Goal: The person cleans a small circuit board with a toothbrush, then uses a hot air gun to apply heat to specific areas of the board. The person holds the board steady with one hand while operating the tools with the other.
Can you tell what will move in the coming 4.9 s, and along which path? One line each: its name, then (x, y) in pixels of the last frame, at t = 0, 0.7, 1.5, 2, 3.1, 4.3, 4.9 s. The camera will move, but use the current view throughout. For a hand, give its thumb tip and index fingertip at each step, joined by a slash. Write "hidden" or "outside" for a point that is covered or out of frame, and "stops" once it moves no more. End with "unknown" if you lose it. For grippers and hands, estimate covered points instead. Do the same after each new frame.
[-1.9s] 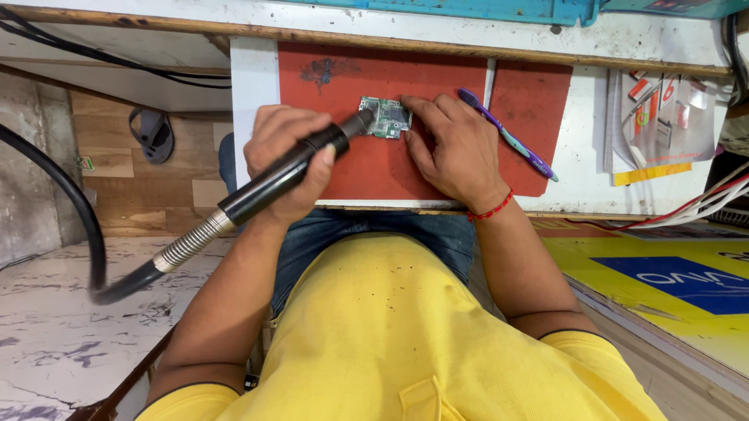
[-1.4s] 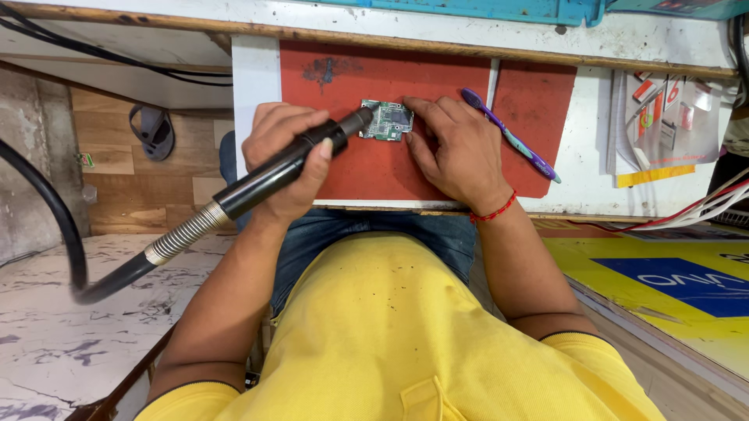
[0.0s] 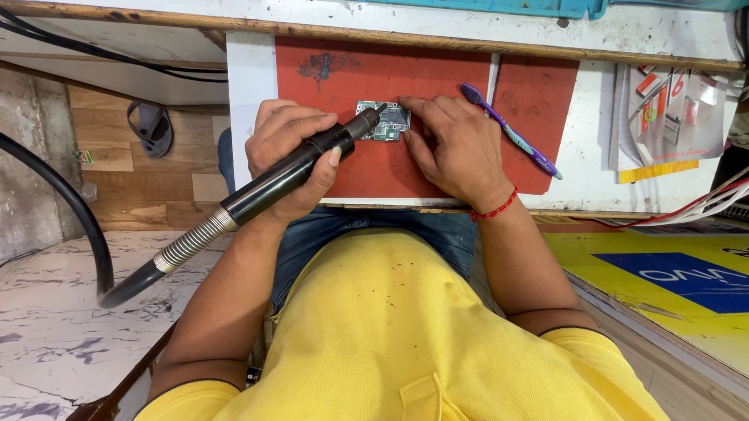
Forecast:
small green circuit board: (383, 120) (383, 121) (383, 120) (383, 120) (382, 119) (396, 102) (382, 115)
right hand: (407, 131)/(401, 102) (407, 130)/(401, 101) (407, 130)/(402, 101) (408, 132)/(402, 101) (406, 128)/(401, 99) (421, 115)/(417, 80) (409, 127)/(407, 96)

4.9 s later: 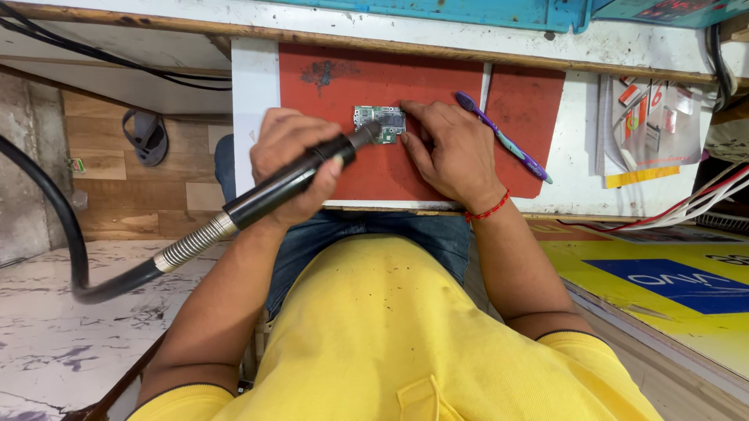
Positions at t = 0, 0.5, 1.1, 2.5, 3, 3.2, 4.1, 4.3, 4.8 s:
black hot air gun: (280, 186) (272, 176) (278, 191) (268, 181) stops
small green circuit board: (379, 124) (378, 127) (377, 124) (391, 113) (389, 114) (388, 113) (388, 115) (387, 115) (381, 123)
left hand: (342, 164)/(335, 134) (341, 158)/(331, 129) (342, 165)/(334, 137) (334, 150)/(323, 121) (336, 153)/(326, 126) (328, 151)/(324, 124) (331, 147)/(320, 119) (337, 156)/(326, 125) (333, 154)/(324, 123)
right hand: (405, 135)/(403, 106) (401, 137)/(402, 108) (400, 135)/(401, 106) (415, 124)/(419, 92) (413, 125)/(415, 95) (413, 126)/(414, 94) (412, 126)/(412, 95) (411, 127)/(412, 96) (405, 134)/(405, 105)

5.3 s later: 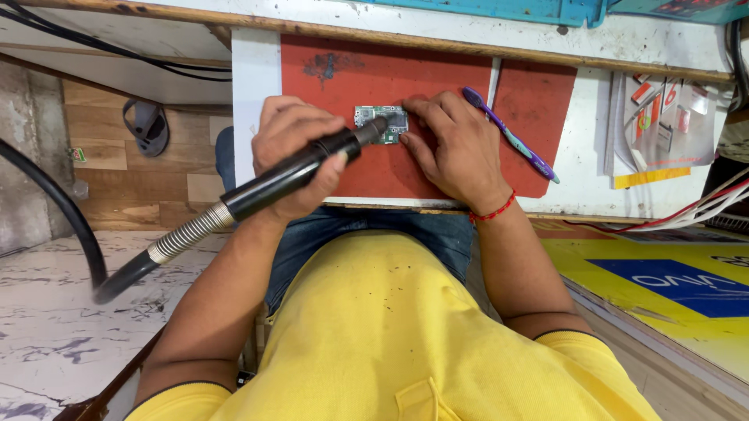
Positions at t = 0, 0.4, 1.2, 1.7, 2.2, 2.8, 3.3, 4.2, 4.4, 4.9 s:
black hot air gun: (281, 180) (272, 177) (269, 175) (277, 181) (281, 182) (275, 184) (274, 181) (255, 164) (270, 174) (266, 167)
small green circuit board: (382, 124) (382, 124) (381, 123) (381, 124) (382, 123) (384, 117) (393, 109) stops
left hand: (347, 157)/(338, 125) (341, 154)/(332, 122) (338, 151)/(331, 122) (342, 156)/(334, 127) (344, 157)/(334, 129) (342, 164)/(336, 136) (334, 154)/(329, 127) (326, 143)/(321, 113) (334, 155)/(330, 124) (335, 147)/(326, 118)
right hand: (404, 135)/(406, 105) (404, 135)/(408, 105) (403, 136)/(407, 105) (404, 135)/(407, 107) (402, 133)/(407, 106) (405, 134)/(404, 100) (416, 124)/(416, 91) (425, 122)/(414, 86) (426, 122)/(412, 87) (423, 123)/(419, 83)

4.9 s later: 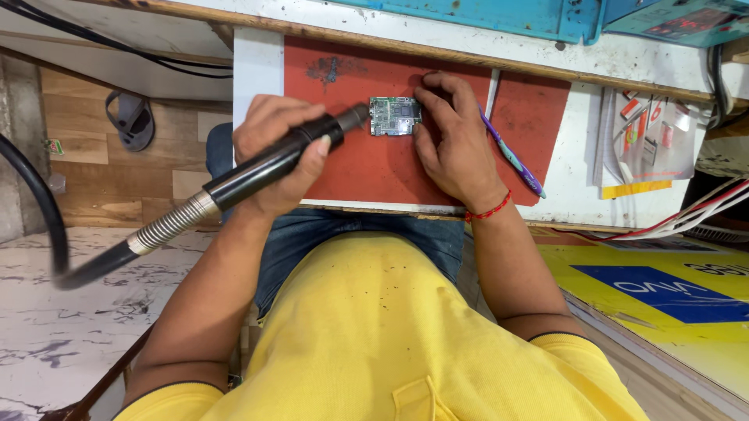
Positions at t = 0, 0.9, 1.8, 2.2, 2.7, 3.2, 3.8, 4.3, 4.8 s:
black hot air gun: (263, 168) (257, 167) (265, 169) (269, 169) (267, 177) (267, 170) (270, 175) (263, 172) (273, 181)
small green circuit board: (394, 116) (388, 114) (378, 123) (378, 123) (377, 122) stops
left hand: (334, 151)/(326, 121) (329, 148)/(321, 118) (337, 151)/(328, 119) (341, 158)/(332, 123) (336, 167)/(333, 137) (340, 159)/(336, 132) (339, 158)/(333, 127) (335, 155)/(326, 123) (340, 165)/(333, 133)
right hand: (419, 129)/(418, 90) (416, 122)/(416, 89) (405, 133)/(405, 100) (405, 134)/(406, 99) (404, 134)/(405, 98) (404, 135)/(405, 99) (399, 142)/(397, 110) (398, 137)/(395, 106) (398, 138)/(395, 103)

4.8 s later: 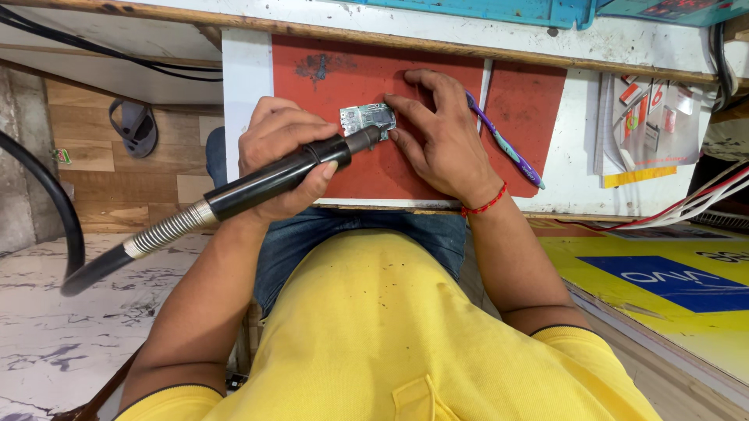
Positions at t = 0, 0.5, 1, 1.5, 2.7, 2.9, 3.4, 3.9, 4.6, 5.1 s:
black hot air gun: (268, 181) (269, 178) (258, 178) (261, 174) (262, 177) (255, 172) (266, 179) (262, 176) (267, 174) (251, 170)
small green circuit board: (367, 122) (369, 123) (384, 106) (384, 106) (382, 108) (382, 108) (384, 105) (383, 107) (383, 109) (377, 119)
left hand: (333, 163)/(326, 131) (338, 162)/(328, 129) (323, 147)/(311, 121) (325, 151)/(318, 119) (326, 151)/(317, 121) (321, 146)/(312, 116) (331, 152)/(320, 121) (326, 148)/(317, 117) (334, 160)/(327, 126) (322, 151)/(313, 119)
right hand: (394, 134)/(389, 99) (393, 134)/(390, 98) (407, 118)/(409, 83) (395, 134)/(399, 86) (395, 131)/(398, 87) (397, 131)/(397, 87) (398, 130)/(401, 84) (398, 130)/(398, 86) (409, 122)/(411, 85) (403, 128)/(400, 94)

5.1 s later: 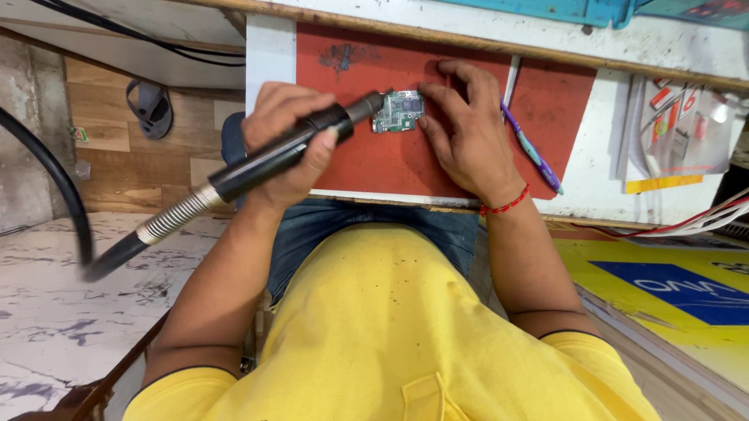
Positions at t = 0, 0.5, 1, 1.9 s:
black hot air gun: (270, 158) (270, 161) (282, 170) (280, 174)

